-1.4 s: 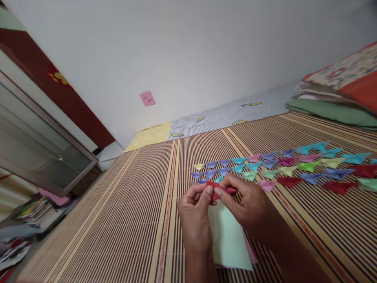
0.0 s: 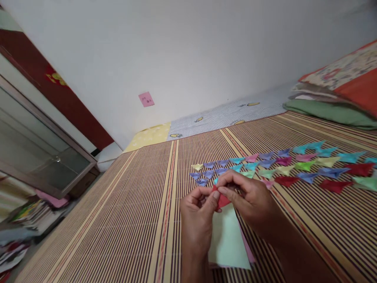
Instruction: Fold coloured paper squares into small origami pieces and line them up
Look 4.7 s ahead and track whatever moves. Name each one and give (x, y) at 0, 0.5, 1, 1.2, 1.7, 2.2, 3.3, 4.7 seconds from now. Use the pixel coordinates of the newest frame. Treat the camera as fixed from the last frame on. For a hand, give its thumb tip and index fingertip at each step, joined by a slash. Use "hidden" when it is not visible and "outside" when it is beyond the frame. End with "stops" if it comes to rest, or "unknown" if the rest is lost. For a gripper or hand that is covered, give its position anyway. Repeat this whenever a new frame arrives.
red origami paper: (219, 198) (219, 193) (216, 191) (224, 198) (223, 185) (223, 187) (208, 187) (216, 192)
left hand: (220, 190)/(219, 196) (212, 187)/(210, 193) (209, 187)/(206, 192) (221, 193)/(220, 199) (227, 189)/(221, 196) (206, 184)/(218, 200) (209, 187)/(209, 193) (216, 184)/(216, 175)
right hand: (220, 186)/(219, 189) (212, 194)/(220, 203) (226, 188)/(229, 198) (224, 199)/(226, 201) (222, 183)/(226, 191) (225, 183)/(227, 191) (235, 188)/(246, 201) (220, 174)/(226, 175)

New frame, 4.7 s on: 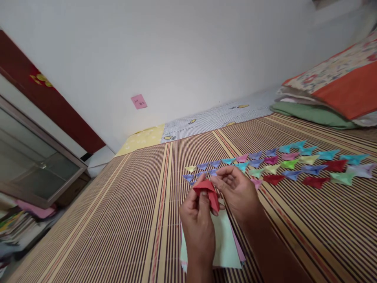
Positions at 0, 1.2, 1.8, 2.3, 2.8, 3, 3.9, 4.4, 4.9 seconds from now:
red origami paper: (208, 193) (207, 192) (208, 192) (214, 196) (214, 198) (213, 199) (213, 198) (211, 201) (215, 204)
left hand: (207, 186)/(208, 177) (204, 191)/(205, 179) (214, 188)/(218, 192) (209, 189)/(218, 202) (211, 190)/(216, 201) (208, 188)/(213, 199) (220, 196)/(220, 199) (213, 192)/(215, 208) (213, 193)/(223, 210)
right hand: (211, 175)/(217, 176) (210, 182)/(210, 182) (212, 181)/(208, 188) (212, 182)/(207, 189) (210, 182)/(204, 190) (208, 182)/(201, 190) (209, 181)/(212, 191) (206, 185)/(204, 197) (207, 186)/(209, 199)

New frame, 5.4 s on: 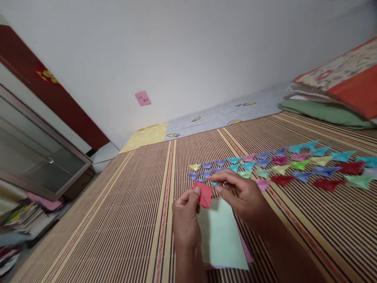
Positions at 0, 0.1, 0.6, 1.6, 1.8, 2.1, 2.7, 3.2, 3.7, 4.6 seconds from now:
red origami paper: (203, 194) (201, 194) (200, 193) (225, 201) (226, 202) (226, 202) (226, 201) (228, 201) (225, 202) (208, 192)
left hand: (201, 186)/(203, 199) (199, 186)/(201, 196) (197, 186)/(200, 199) (223, 208)/(225, 199) (223, 211)/(230, 199) (224, 210)/(230, 199) (228, 211)/(228, 198) (232, 214)/(228, 197) (221, 197)/(229, 202) (204, 188)/(208, 194)
right hand: (217, 187)/(207, 183) (217, 193)/(203, 189) (207, 201)/(198, 202) (217, 182)/(223, 194) (218, 183)/(226, 196) (217, 183)/(226, 196) (217, 181)/(226, 194) (218, 181)/(226, 193) (213, 184)/(224, 195) (211, 188)/(213, 193)

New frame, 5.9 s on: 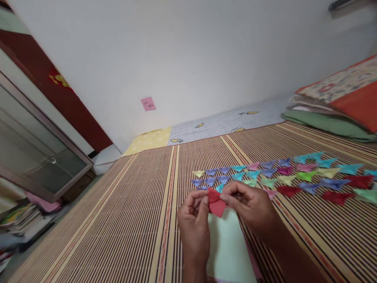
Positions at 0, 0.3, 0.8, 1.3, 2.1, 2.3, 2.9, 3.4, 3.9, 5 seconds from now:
red origami paper: (216, 202) (216, 203) (216, 201) (213, 200) (223, 205) (226, 204) (223, 207) (213, 204) (212, 202) (225, 211)
left hand: (209, 195)/(209, 194) (209, 195)/(210, 193) (209, 195)/(207, 184) (205, 194)/(202, 184) (221, 200)/(216, 192) (223, 199)/(221, 195) (221, 197)/(220, 199) (208, 195)/(209, 201) (207, 194)/(208, 192) (223, 197)/(219, 201)
right hand: (220, 193)/(225, 201) (221, 192)/(227, 202) (219, 192)/(225, 199) (221, 191)/(225, 202) (220, 189)/(220, 196) (223, 185)/(223, 193) (220, 190)/(222, 199) (214, 199)/(220, 208) (215, 197)/(222, 208) (219, 192)/(222, 200)

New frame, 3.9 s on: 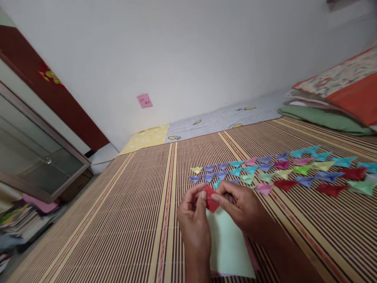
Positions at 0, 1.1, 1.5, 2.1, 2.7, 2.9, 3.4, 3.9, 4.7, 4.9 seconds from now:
red origami paper: (210, 198) (223, 206) (210, 204) (205, 189) (211, 195) (210, 196) (209, 200) (206, 198) (205, 193) (206, 193)
left hand: (205, 190)/(206, 188) (221, 193)/(217, 197) (213, 194)/(210, 199) (209, 191)/(205, 191) (215, 196)/(211, 191) (204, 195)/(207, 189) (195, 191)/(204, 189) (196, 196)/(206, 191) (200, 189)/(199, 194) (201, 190)/(201, 194)
right hand: (213, 193)/(221, 203) (218, 188)/(220, 196) (219, 195)/(224, 204) (214, 193)/(218, 200) (216, 194)/(213, 195) (216, 196)/(211, 195) (214, 200)/(205, 200) (210, 195)/(207, 204) (213, 194)/(208, 196) (214, 195)/(208, 195)

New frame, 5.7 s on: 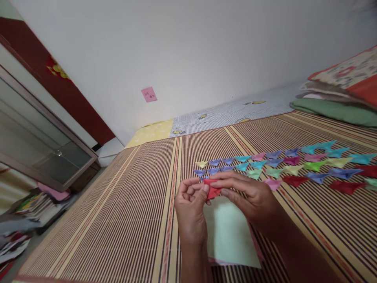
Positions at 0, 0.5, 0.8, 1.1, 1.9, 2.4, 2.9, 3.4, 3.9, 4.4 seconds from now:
left hand: (209, 183)/(198, 182) (210, 185)/(207, 184) (208, 183)/(209, 185) (217, 188)/(213, 188) (214, 187)/(207, 184) (199, 178)/(210, 190) (201, 179)/(210, 190) (201, 179)/(207, 191) (210, 183)/(213, 183) (207, 182)/(209, 187)
right hand: (220, 188)/(209, 187) (220, 189)/(212, 191) (221, 187)/(215, 190) (221, 185)/(216, 188) (217, 186)/(209, 184) (217, 184)/(210, 182) (217, 182)/(211, 182) (210, 191)/(207, 191) (215, 186)/(215, 190) (218, 181)/(213, 179)

